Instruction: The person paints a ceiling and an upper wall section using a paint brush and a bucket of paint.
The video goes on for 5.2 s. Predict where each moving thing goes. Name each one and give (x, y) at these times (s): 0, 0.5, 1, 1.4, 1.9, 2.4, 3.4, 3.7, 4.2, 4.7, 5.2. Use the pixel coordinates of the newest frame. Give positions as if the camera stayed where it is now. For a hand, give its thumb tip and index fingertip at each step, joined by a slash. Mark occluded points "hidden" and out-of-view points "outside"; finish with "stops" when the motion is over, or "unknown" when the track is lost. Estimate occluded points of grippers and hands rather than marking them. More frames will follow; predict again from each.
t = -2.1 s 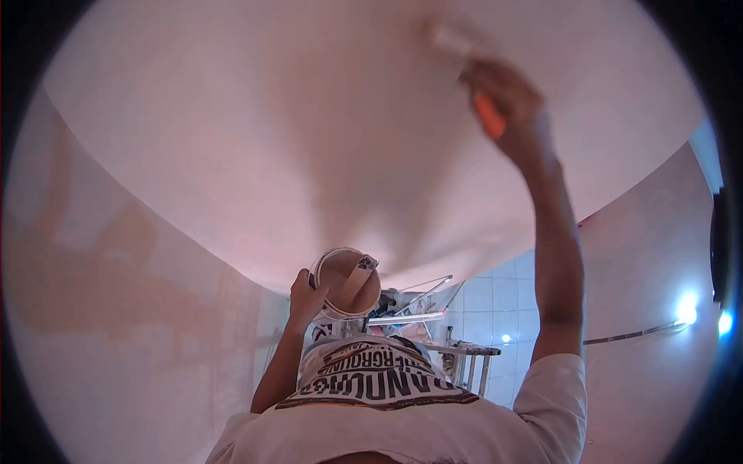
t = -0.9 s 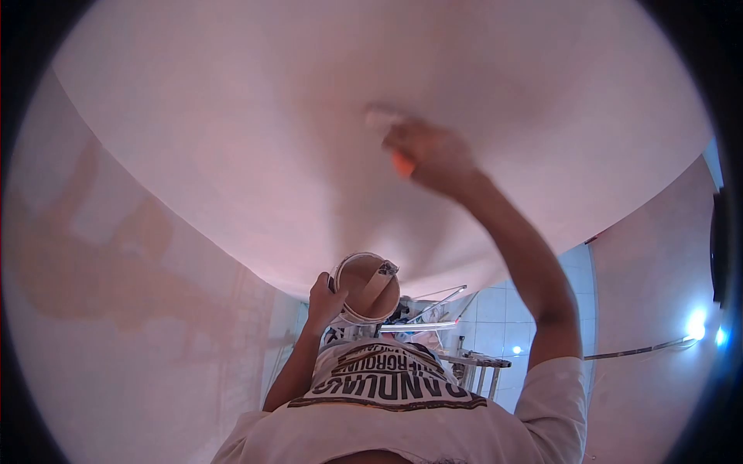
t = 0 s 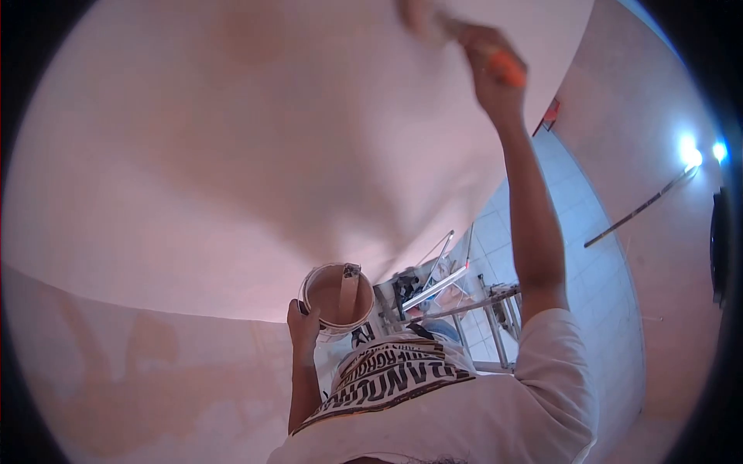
paint brush with orange handle: (455, 32) (443, 153) (501, 55) (440, 165) (455, 154) (474, 98) (355, 247) (403, 246) (419, 235) (385, 227) (373, 225)
black paint bucket: (338, 299) (338, 302) (340, 302) (338, 298) (323, 305) (305, 327) (306, 320) (307, 321) (304, 322) (276, 347) (201, 355)
left hand: (316, 308)/(308, 311) (316, 308)/(306, 311) (316, 307)/(307, 310) (317, 303)/(307, 307) (302, 310)/(295, 320) (291, 335)/(283, 341) (296, 336)/(292, 346) (296, 337)/(290, 344) (288, 329)/(278, 327) (254, 344)/(250, 343) (182, 365)/(173, 360)
right hand: (466, 49)/(465, 39) (452, 157)/(454, 155) (513, 57)/(511, 55) (451, 167)/(450, 169) (467, 162)/(470, 160) (474, 122)/(483, 119) (361, 237)/(363, 234) (408, 238)/(410, 237) (423, 228)/(424, 227) (388, 220)/(388, 220) (377, 221)/(375, 220)

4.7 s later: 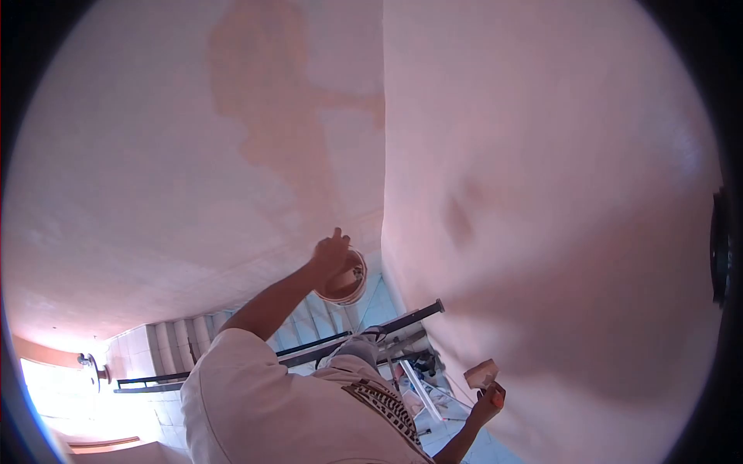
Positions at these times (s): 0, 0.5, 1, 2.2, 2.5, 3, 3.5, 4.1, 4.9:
paint brush with orange handle: (486, 382) (488, 378) (486, 379) (478, 371) (472, 382) (461, 384) (460, 369) (459, 351) (444, 304)
black paint bucket: (342, 277) (311, 198) (306, 170) (318, 158) (312, 158) (311, 157) (310, 152) stops
left hand: (342, 251)/(342, 245) (291, 176)/(295, 164) (275, 84)/(264, 59) (306, 91)/(287, 70) (295, 101)/(281, 77) (287, 111)/(273, 92) (284, 103)/(277, 80) (302, 103)/(293, 75) (304, 100)/(291, 70)
right hand: (493, 385)/(493, 383) (493, 382)/(494, 379) (489, 380)/(491, 379) (480, 372)/(482, 371) (473, 381)/(475, 381) (469, 388)/(469, 387) (468, 384)/(469, 383) (460, 352)/(461, 351) (446, 307)/(447, 305)

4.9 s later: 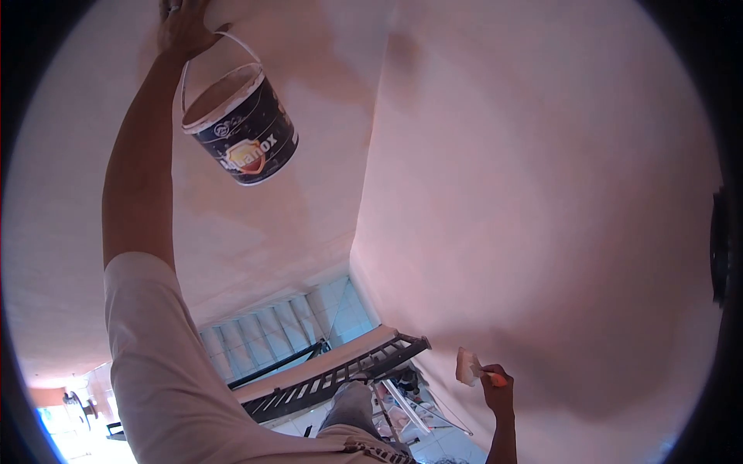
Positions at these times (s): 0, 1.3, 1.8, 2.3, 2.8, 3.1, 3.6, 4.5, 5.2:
paint brush with orange handle: (479, 371) (475, 361) (473, 359) (467, 364) (469, 366) (461, 338) (394, 104) (276, 53) (282, 55)
left hand: (231, 26)/outside (243, 31)/outside (249, 36)/outside (247, 35)/outside (251, 34)/outside (235, 31)/outside (235, 31)/outside (219, 40)/outside (213, 46)/outside
right hand: (483, 375)/(484, 371) (478, 364)/(479, 360) (477, 362)/(478, 359) (471, 367)/(473, 363) (472, 370)/(475, 366) (467, 339)/(469, 337) (403, 90)/(404, 93) (241, 46)/(252, 37) (250, 35)/(267, 39)

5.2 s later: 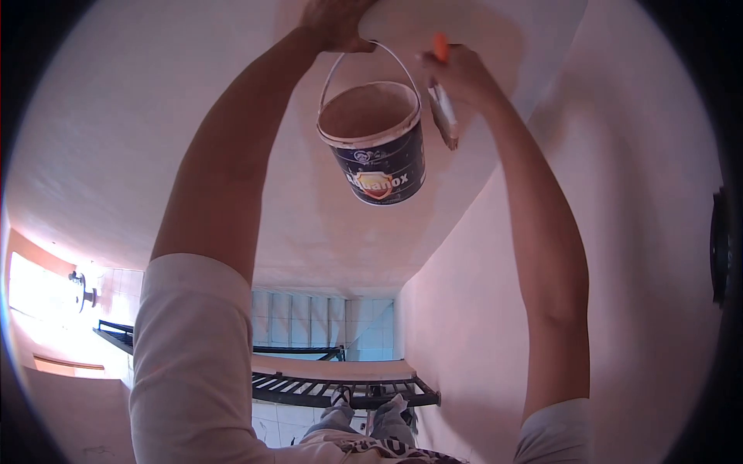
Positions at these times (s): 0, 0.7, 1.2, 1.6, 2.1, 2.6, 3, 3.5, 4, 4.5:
paint brush with orange handle: (442, 96) (386, 51) (378, 108) (362, 119) (370, 96) (442, 81) (463, 130) (570, 155) (695, 162) hidden
black paint bucket: (373, 144) (368, 127) (368, 122) (368, 118) (382, 131) (379, 138) stops
left hand: (371, 50)/outside (393, 41)/outside unknown
right hand: (417, 59)/(430, 69) (376, 47)/(393, 44) (371, 106)/(377, 97) (366, 118)/(366, 112) (365, 104)/(374, 93) (472, 69)/(465, 74) (499, 156)/(488, 148) (597, 196)/(591, 189) (698, 139)/(699, 142) unknown

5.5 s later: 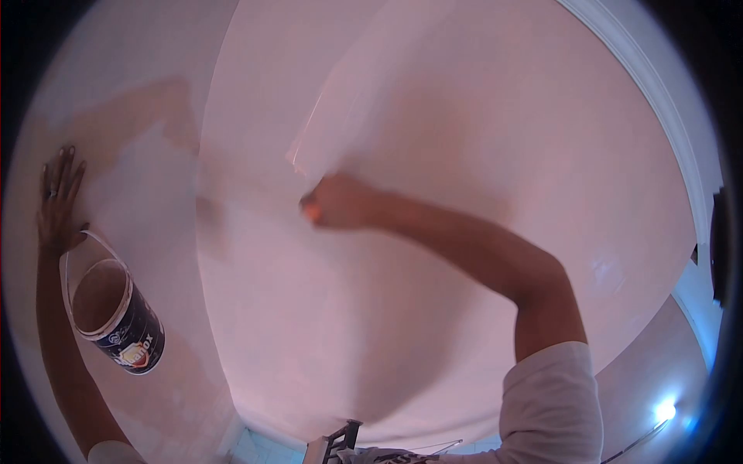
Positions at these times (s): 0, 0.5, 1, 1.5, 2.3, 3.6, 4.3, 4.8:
paint brush with orange handle: (313, 205) (453, 49) (497, 11) (490, 16) (461, 44) hidden outside (291, 244)
right hand: (310, 217)/(317, 214) (458, 51)/(453, 42) (504, 10)/(496, 6) (507, 28)/(493, 19) (478, 55)/(464, 45) outside outside (305, 243)/(300, 243)

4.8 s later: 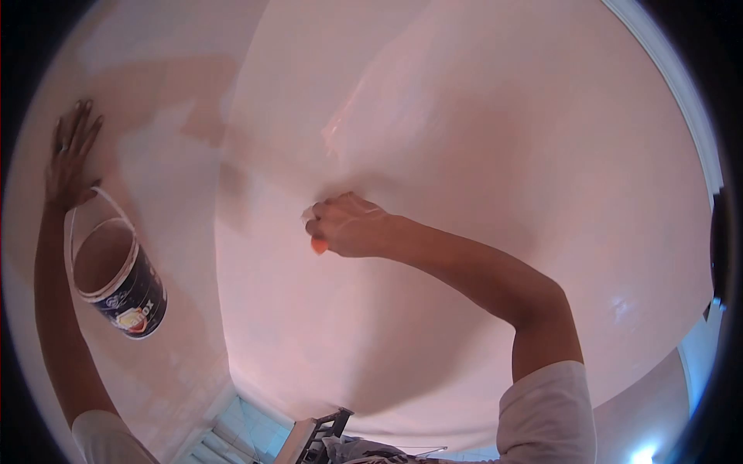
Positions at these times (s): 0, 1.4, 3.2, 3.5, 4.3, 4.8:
paint brush with orange handle: (315, 229) (294, 183) (430, 8) (460, 9) (525, 20) hidden
right hand: (331, 229)/(325, 228) (273, 215)/(271, 210) (426, 1)/(422, 3) outside (537, 26)/(528, 18) (607, 4)/(608, 7)

